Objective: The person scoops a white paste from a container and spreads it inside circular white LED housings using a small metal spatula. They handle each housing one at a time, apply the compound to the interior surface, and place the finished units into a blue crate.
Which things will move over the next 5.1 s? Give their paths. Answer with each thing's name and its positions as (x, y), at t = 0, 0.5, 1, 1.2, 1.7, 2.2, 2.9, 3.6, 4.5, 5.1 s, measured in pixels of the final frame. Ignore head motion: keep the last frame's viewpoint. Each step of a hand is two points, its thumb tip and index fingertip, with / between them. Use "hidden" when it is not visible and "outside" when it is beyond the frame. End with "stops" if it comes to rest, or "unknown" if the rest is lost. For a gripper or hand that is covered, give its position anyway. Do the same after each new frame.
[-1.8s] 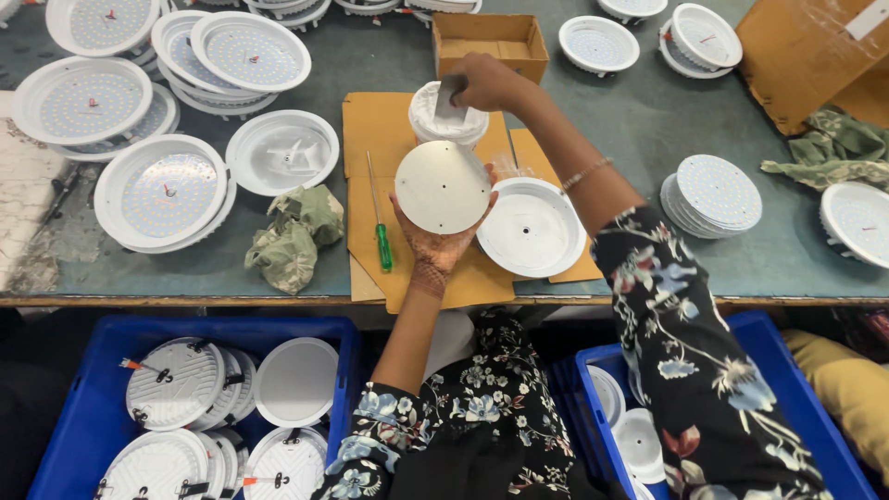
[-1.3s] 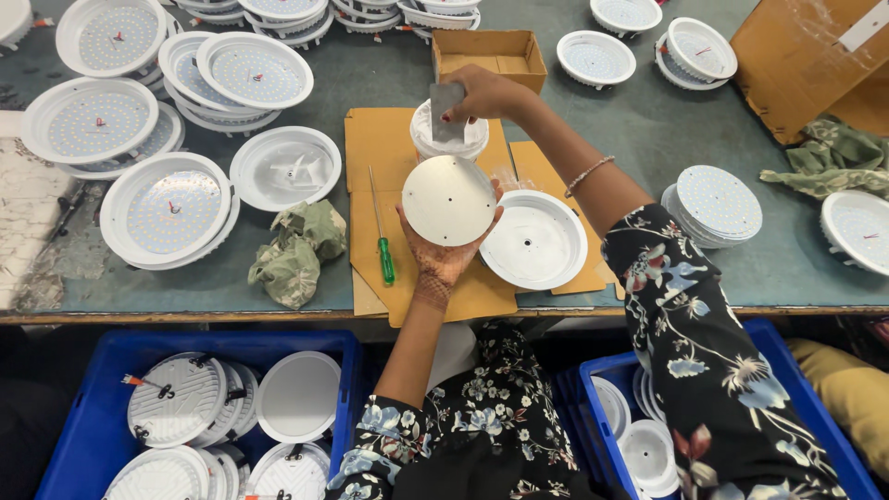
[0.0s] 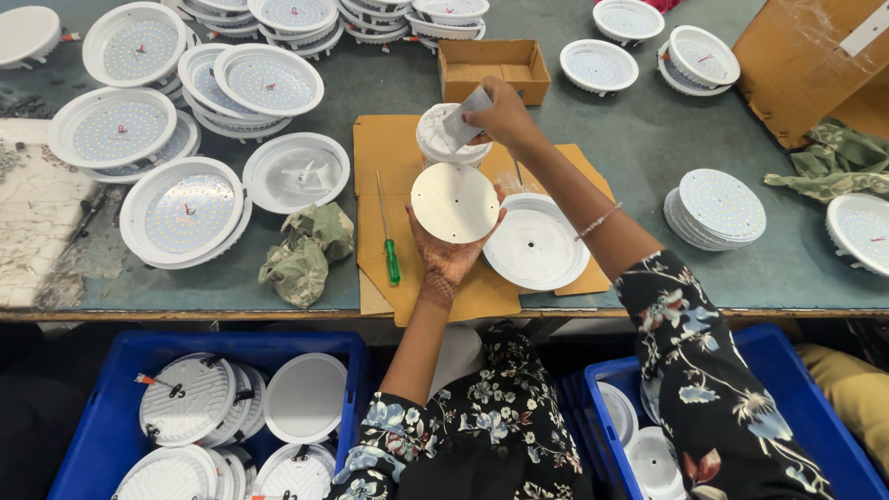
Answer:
small metal spatula: (467, 118) (480, 164) (451, 221) (454, 222) (459, 196) (459, 188) (452, 204) (451, 224) (479, 208) (475, 198)
left hand: (404, 201)/(463, 175) (403, 204)/(462, 178) (405, 213)/(461, 187) (407, 212)/(461, 182) (420, 209)/(463, 193) (421, 213)/(465, 196) (418, 207)/(463, 191) stops
right hand: (464, 117)/(472, 99) (492, 174)/(480, 152) (461, 249)/(445, 216) (474, 251)/(454, 224) (475, 203)/(454, 186) (478, 189)/(462, 171) (469, 212)/(453, 196) (461, 230)/(441, 214) (501, 218)/(478, 202) (496, 197)/(476, 185)

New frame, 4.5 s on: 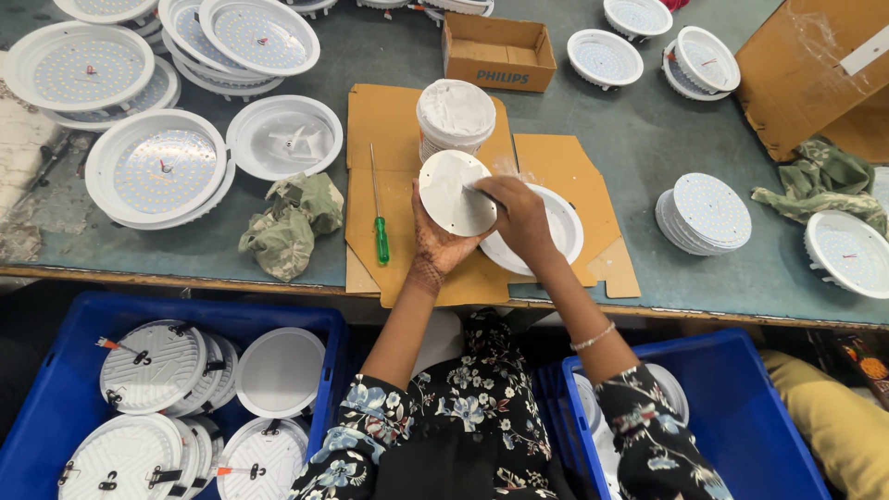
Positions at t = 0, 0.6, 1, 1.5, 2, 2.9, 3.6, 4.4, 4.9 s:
small metal spatula: (479, 192) (477, 181) (486, 219) (478, 202) (488, 229) (494, 204) (472, 197) (503, 203) (500, 207)
left hand: (410, 181)/(466, 172) (411, 181)/(464, 171) (406, 186)/(466, 172) (415, 201)/(453, 165) (412, 197)/(454, 164) unknown
right hand: (501, 204)/(480, 185) (499, 181)/(480, 167) (501, 227)/(483, 210) (481, 211)/(477, 192) (484, 225)/(480, 210) (492, 211)/(495, 203) (486, 210)/(473, 187) (526, 209)/(503, 189) (509, 217)/(496, 199)

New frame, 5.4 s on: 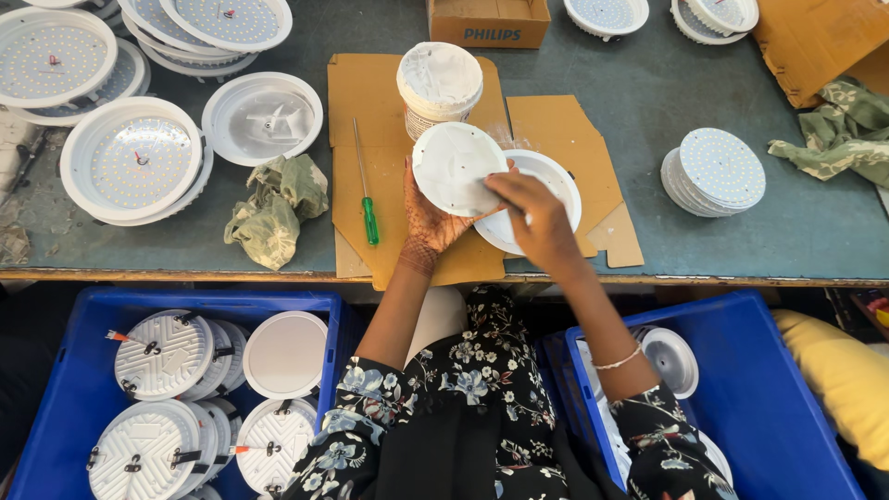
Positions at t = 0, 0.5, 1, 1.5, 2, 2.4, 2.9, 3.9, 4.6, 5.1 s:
small metal spatula: (500, 196) (617, 175) (633, 191) (630, 188) (640, 188) (641, 189) (638, 185) (735, 251) outside outside
round LED board: hidden hidden hidden (526, 205) (533, 202) (602, 112) (653, 28) hidden hidden hidden
white round LED housing: (526, 201) (526, 201) (526, 201) (526, 201) (529, 201) (594, 112) (642, 30) hidden hidden hidden
right hand: (504, 199)/(490, 177) (619, 184)/(618, 171) (631, 197)/(637, 184) (629, 190)/(649, 182) (638, 189)/(645, 181) (641, 188)/(649, 183) (638, 188)/(638, 181) (753, 264)/(753, 247) outside outside

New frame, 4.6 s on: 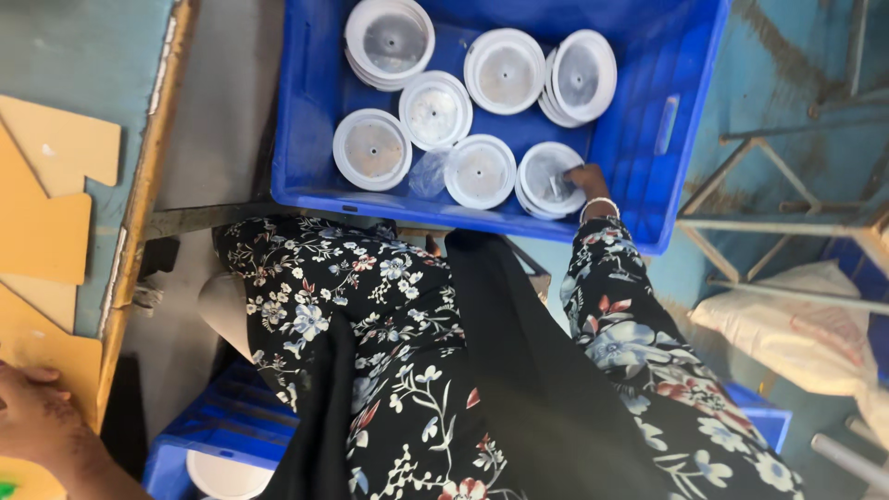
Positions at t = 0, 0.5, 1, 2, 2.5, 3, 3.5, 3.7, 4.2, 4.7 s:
small metal spatula: (563, 182) (565, 187) (562, 139) outside outside outside outside outside outside outside
white round LED housing: (553, 176) (546, 179) (513, 152) outside outside outside outside outside outside outside
left hand: (12, 374)/(44, 377) outside outside outside outside outside outside outside outside outside
right hand: (551, 171)/(563, 169) (552, 173)/(563, 174) (545, 130)/(559, 127) outside outside outside outside outside outside outside

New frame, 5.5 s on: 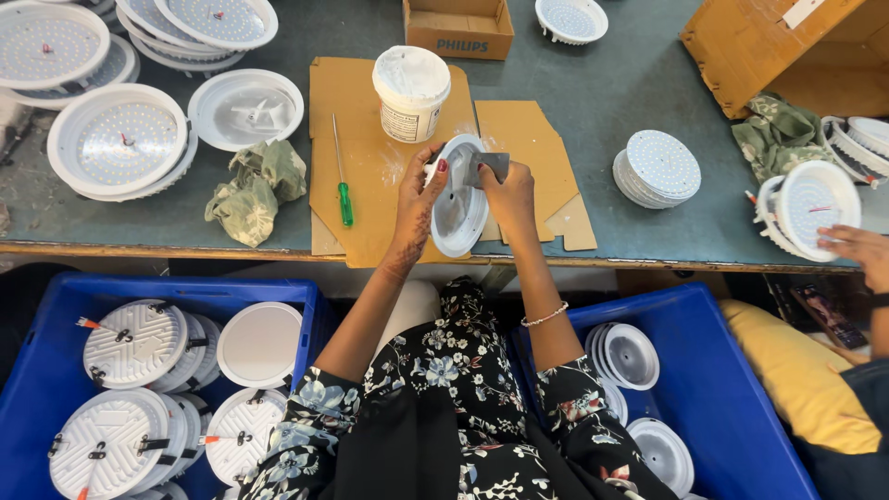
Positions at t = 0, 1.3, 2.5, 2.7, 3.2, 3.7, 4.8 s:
small metal spatula: (486, 168) (484, 201) (477, 178) (473, 215) (483, 180) (497, 184) (476, 246)
white round LED housing: (457, 194) (471, 190) (466, 197) (464, 197) (471, 199) stops
left hand: (445, 166)/(444, 147) (461, 144)/(463, 137) (452, 167)/(446, 151) (448, 165)/(444, 150) (459, 170)/(452, 152) (460, 173)/(456, 158) (457, 162)/(457, 153)
right hand: (482, 166)/(486, 169) (494, 211)/(486, 193) (482, 184)/(475, 170) (474, 220)/(464, 205) (485, 188)/(483, 175) (492, 182)/(503, 183) (482, 252)/(464, 236)

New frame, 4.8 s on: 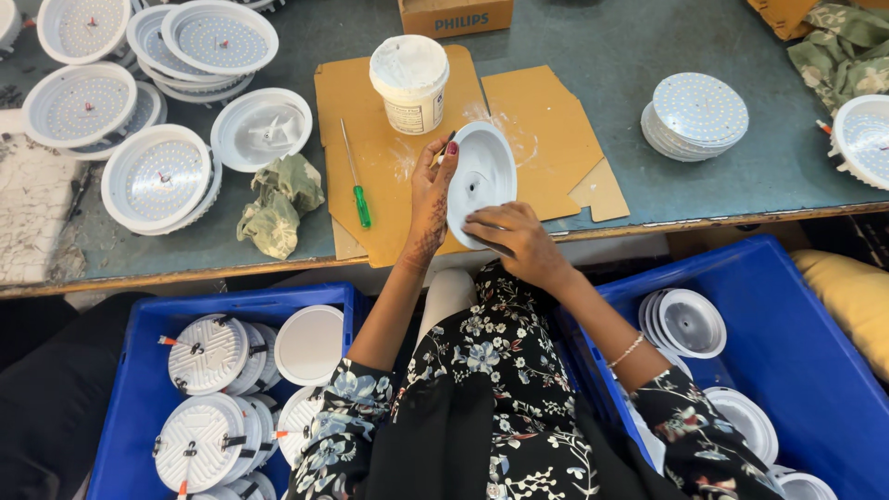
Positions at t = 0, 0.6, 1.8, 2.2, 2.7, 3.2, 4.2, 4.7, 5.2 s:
small metal spatula: (482, 235) (489, 227) (482, 235) (502, 192) (573, 159) (592, 173) (572, 163) (531, 120) (392, 61)
white round LED housing: (478, 185) (480, 186) (480, 189) (478, 190) (514, 162) stops
round LED board: (700, 110) (700, 110) (700, 110) (700, 110) (700, 110) (700, 110) (485, 105) (385, 154) (383, 152)
left hand: (450, 151)/(454, 141) (460, 155)/(459, 141) (459, 162)/(454, 145) (456, 163)/(452, 145) (484, 126)/(501, 128) (651, 107)/(633, 70) (449, 104)/(513, 81) (321, 165)/(379, 126) (315, 159)/(377, 123)
right hand: (490, 239)/(468, 226) (488, 238)/(483, 213) (486, 240)/(475, 220) (507, 198)/(499, 182) (572, 166)/(580, 159) (576, 166)/(570, 163) (569, 170)/(564, 164) (528, 127)/(533, 122) (390, 76)/(387, 52)

